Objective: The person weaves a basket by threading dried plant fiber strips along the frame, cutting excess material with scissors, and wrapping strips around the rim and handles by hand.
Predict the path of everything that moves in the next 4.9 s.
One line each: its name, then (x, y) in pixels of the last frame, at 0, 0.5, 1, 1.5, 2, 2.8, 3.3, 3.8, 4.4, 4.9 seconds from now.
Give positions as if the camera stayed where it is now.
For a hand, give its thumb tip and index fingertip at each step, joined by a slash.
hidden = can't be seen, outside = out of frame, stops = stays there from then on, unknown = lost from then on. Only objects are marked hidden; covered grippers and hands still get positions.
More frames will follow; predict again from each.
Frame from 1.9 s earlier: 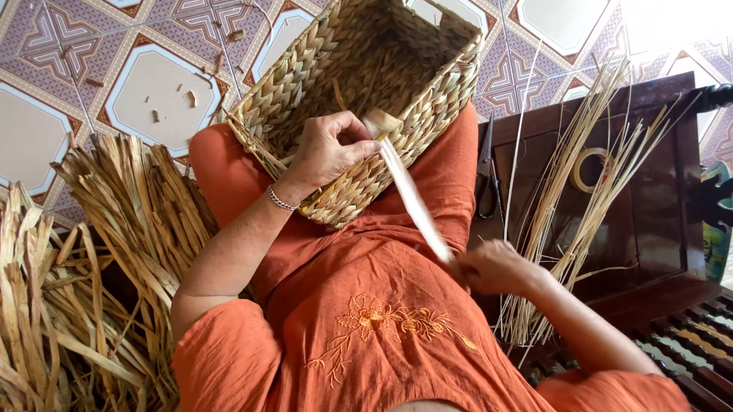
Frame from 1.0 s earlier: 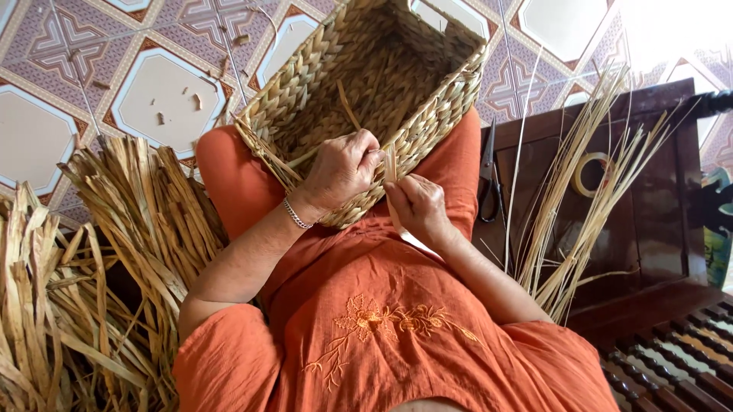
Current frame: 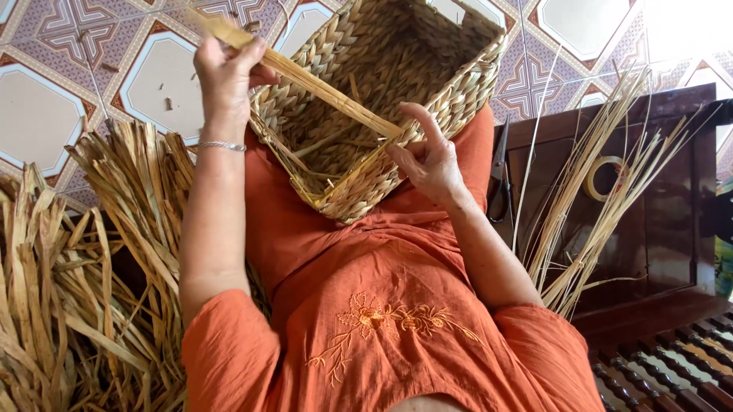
rectangular woven basket: (376, 98) (378, 96) (377, 94) (376, 93) (379, 90) (375, 91) (375, 83) (372, 78) (368, 81) (365, 79)
flat dried fiber strip: (304, 78) (296, 79) (345, 80) (354, 89) (347, 93) (395, 137) (425, 194) (426, 207) (428, 191) (391, 132)
left hand: (259, 36)/(235, 11) (212, 20)/(198, 20) (366, 111)/(368, 110) (381, 133)/(384, 112) (369, 130)/(376, 114) (385, 152)/(373, 141) (389, 123)/(389, 98) (392, 122)/(394, 108) (392, 126)/(390, 116) (366, 99)/(375, 110)
right hand: (390, 151)/(403, 106) (394, 148)/(403, 113) (393, 146)/(407, 106) (392, 148)/(406, 104) (394, 147)/(408, 138) (429, 199)/(432, 199) (472, 285)/(472, 284) (410, 146)/(404, 155) (417, 156)/(415, 170) (404, 113)/(397, 86)

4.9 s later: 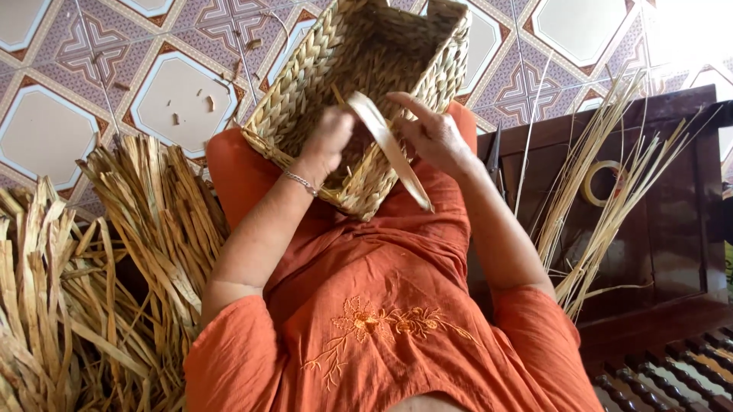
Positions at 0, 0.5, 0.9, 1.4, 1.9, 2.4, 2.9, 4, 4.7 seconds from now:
flat dried fiber strip: (387, 143) (287, 82) (297, 89) (336, 94) (347, 90) (351, 84) (368, 83) (412, 203) (392, 211)
left hand: (362, 113)/(371, 123) (261, 53)/(242, 37) (259, 72)/(248, 57) (364, 129)/(361, 112) (372, 134)/(371, 112) (370, 129)/(370, 120) (374, 132)/(378, 119) (365, 143)/(371, 116) (371, 139)/(367, 140)
right hand: (398, 124)/(390, 99) (382, 143)/(388, 94) (388, 146)/(391, 99) (386, 145)/(391, 97) (387, 145)/(391, 94) (383, 141)/(403, 114) (382, 145)/(387, 139) (451, 276)/(455, 280) (377, 171)/(388, 189)

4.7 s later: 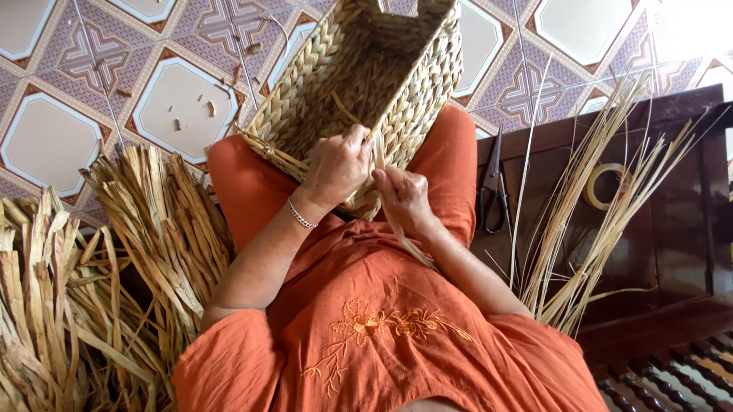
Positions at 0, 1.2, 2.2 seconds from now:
flat dried fiber strip: (393, 212) (290, 96) (337, 104)
left hand: (372, 139)/(368, 141) (259, 64)/(222, 43) (359, 143)/(355, 123)
right hand: (379, 172)/(389, 190) (371, 154)/(380, 102) (375, 150)/(382, 107)

